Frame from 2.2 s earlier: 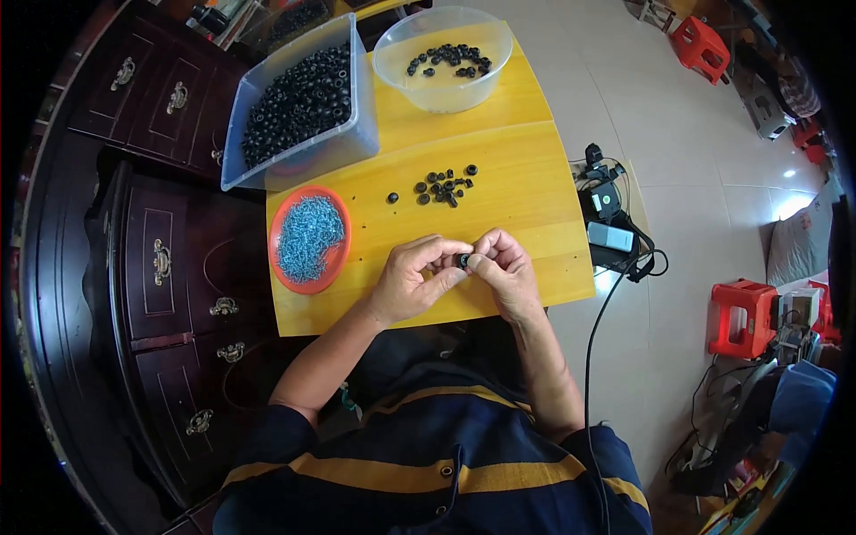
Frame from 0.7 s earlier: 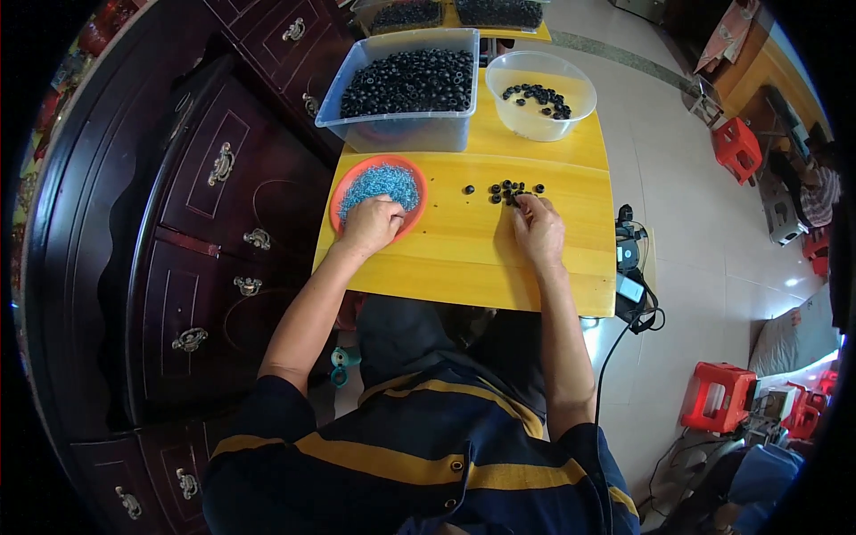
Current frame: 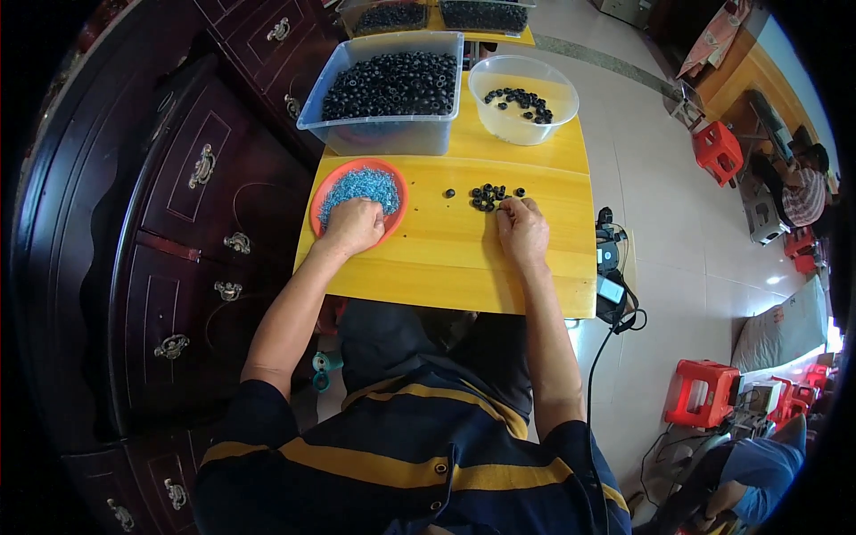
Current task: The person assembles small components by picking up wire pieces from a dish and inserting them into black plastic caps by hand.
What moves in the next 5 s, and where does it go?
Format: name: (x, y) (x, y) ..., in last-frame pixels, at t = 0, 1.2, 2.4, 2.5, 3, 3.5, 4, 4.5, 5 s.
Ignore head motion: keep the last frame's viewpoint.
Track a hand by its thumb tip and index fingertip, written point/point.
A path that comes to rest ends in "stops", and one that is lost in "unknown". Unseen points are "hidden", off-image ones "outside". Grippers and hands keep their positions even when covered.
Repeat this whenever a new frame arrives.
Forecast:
black plastic cap: (519, 191) (526, 204) (498, 236) (501, 237) (508, 244) (510, 244) (512, 255) (524, 245) (524, 244)
small blue wire piece: hidden hidden hidden hidden (489, 236) (505, 242) hidden hidden hidden
left hand: (377, 220)/(374, 221) (385, 222)/(378, 223) (379, 214)/(378, 211) (390, 221)/(388, 218) (480, 239)/(485, 236) (501, 244)/(505, 236) (504, 251)/(504, 245) (496, 212)/(497, 203) (489, 223)/(486, 219)
right hand: (505, 212)/(505, 207) (526, 207)/(532, 199) (498, 239)/(497, 228) (499, 240)/(499, 230) (509, 249)/(509, 237) (513, 249)/(511, 238) (515, 257)/(510, 250) (529, 247)/(523, 235) (527, 247)/(522, 236)

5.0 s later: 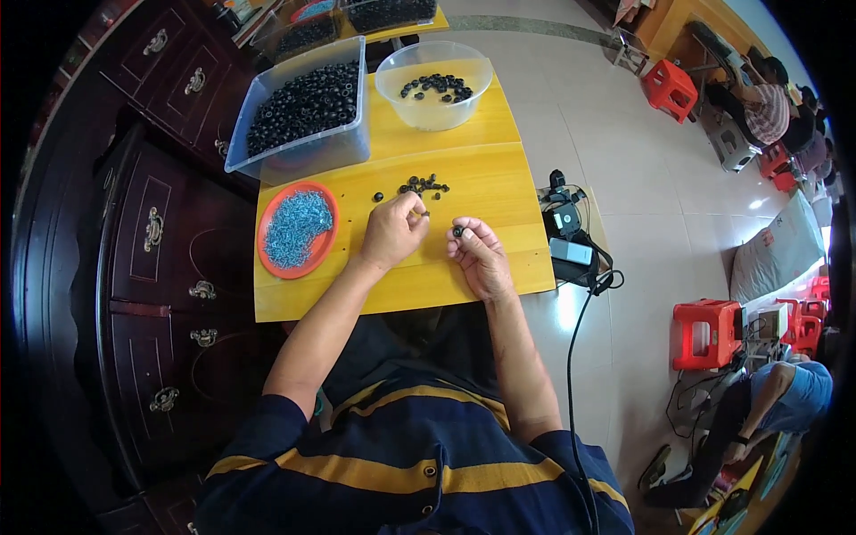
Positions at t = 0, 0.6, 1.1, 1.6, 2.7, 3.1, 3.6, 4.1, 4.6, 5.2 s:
black plastic cap: (459, 230) (455, 230) (454, 232) (454, 233) (449, 244) (446, 243) (452, 249) (454, 247) (454, 247) (445, 240)
small black plastic insert: (427, 214) (444, 231) (448, 234) hidden hidden hidden hidden hidden hidden hidden
left hand: (424, 216)/(420, 213) (443, 236)/(439, 231) (445, 239)/(445, 233) (447, 246)/(444, 237) (448, 262)/(460, 236) (446, 261)/(454, 241) (449, 257)/(454, 241) (452, 255)/(459, 239) (452, 254)/(457, 240) (441, 247)/(440, 238)
right hand: (466, 231)/(458, 222) (464, 231)/(459, 224) (462, 231)/(458, 225) (462, 230)/(457, 229) (463, 239)/(453, 235) (462, 240)/(441, 239) stops

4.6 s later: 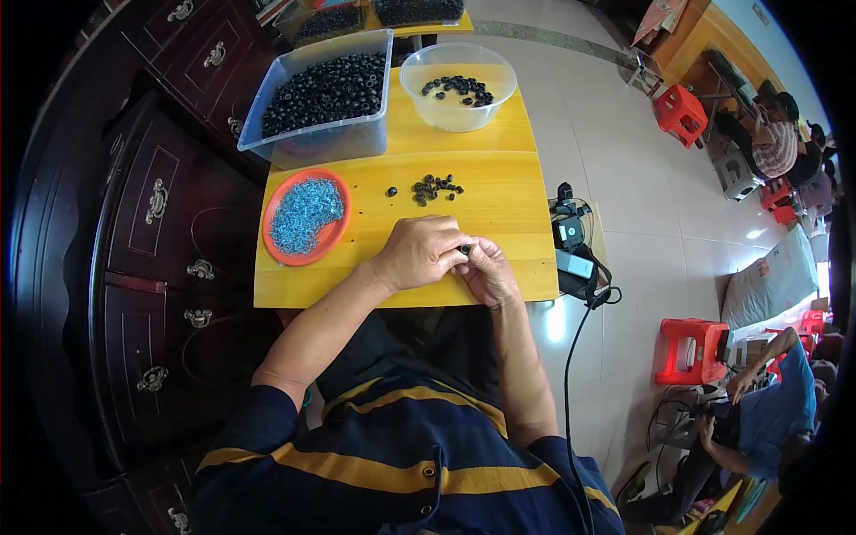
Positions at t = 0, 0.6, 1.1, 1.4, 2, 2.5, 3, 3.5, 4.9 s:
left hand: (464, 256)/(470, 243) (453, 248)/(453, 239) (444, 249)/(444, 240) (447, 253)/(445, 243) (450, 257)/(452, 241) (409, 220)/(418, 212) (361, 203)/(361, 198) (329, 235)/(328, 232) (324, 218)/(319, 218)
right hand: (477, 248)/(460, 247) (465, 241)/(456, 244) (454, 241)/(450, 244) (461, 243)/(455, 249) (456, 244)/(451, 245) (458, 238)/(450, 242) (455, 235)/(447, 235) (424, 206)/(429, 198) (430, 198)/(430, 190)

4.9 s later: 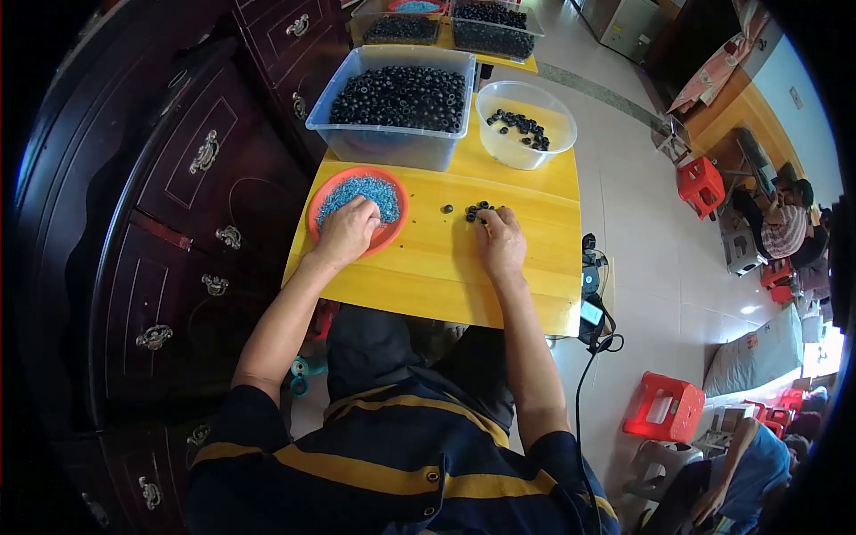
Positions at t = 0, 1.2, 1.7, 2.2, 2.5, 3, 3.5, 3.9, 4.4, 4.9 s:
black plastic cap: hidden (489, 271) (494, 268) (491, 270) (489, 278) (509, 272) stops
small blue wire piece: hidden (461, 265) (489, 259) (489, 268) hidden hidden hidden hidden hidden hidden
left hand: (376, 218)/(372, 217) (454, 267)/(459, 264) (482, 258)/(488, 250) (485, 266)/(488, 263) (486, 280)/(487, 268) (494, 234)/(496, 225) (482, 233)/(483, 228) (483, 260)/(484, 258) (488, 267)/(492, 262) (494, 272)/(499, 270)
right hand: (480, 224)/(482, 216) (487, 272)/(491, 265) (494, 271)/(498, 259) (491, 274)/(493, 261) (490, 282)/(490, 271) (516, 276)/(516, 265) (509, 276)/(508, 264) (504, 275)/(503, 264) (508, 274)/(505, 264) (513, 272)/(507, 265)

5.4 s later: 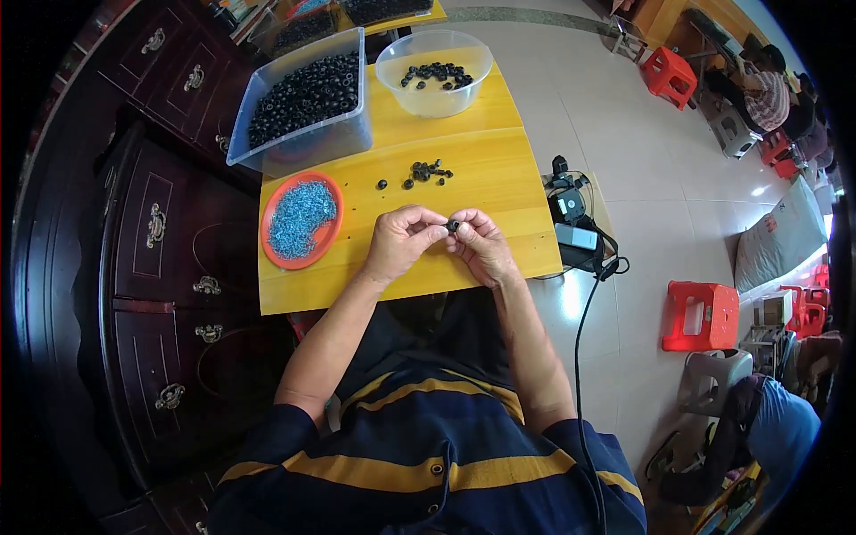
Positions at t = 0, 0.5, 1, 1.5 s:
left hand: (444, 230)/(445, 225) (442, 233)/(443, 229) (443, 248)/(452, 231) (439, 250)/(448, 237)

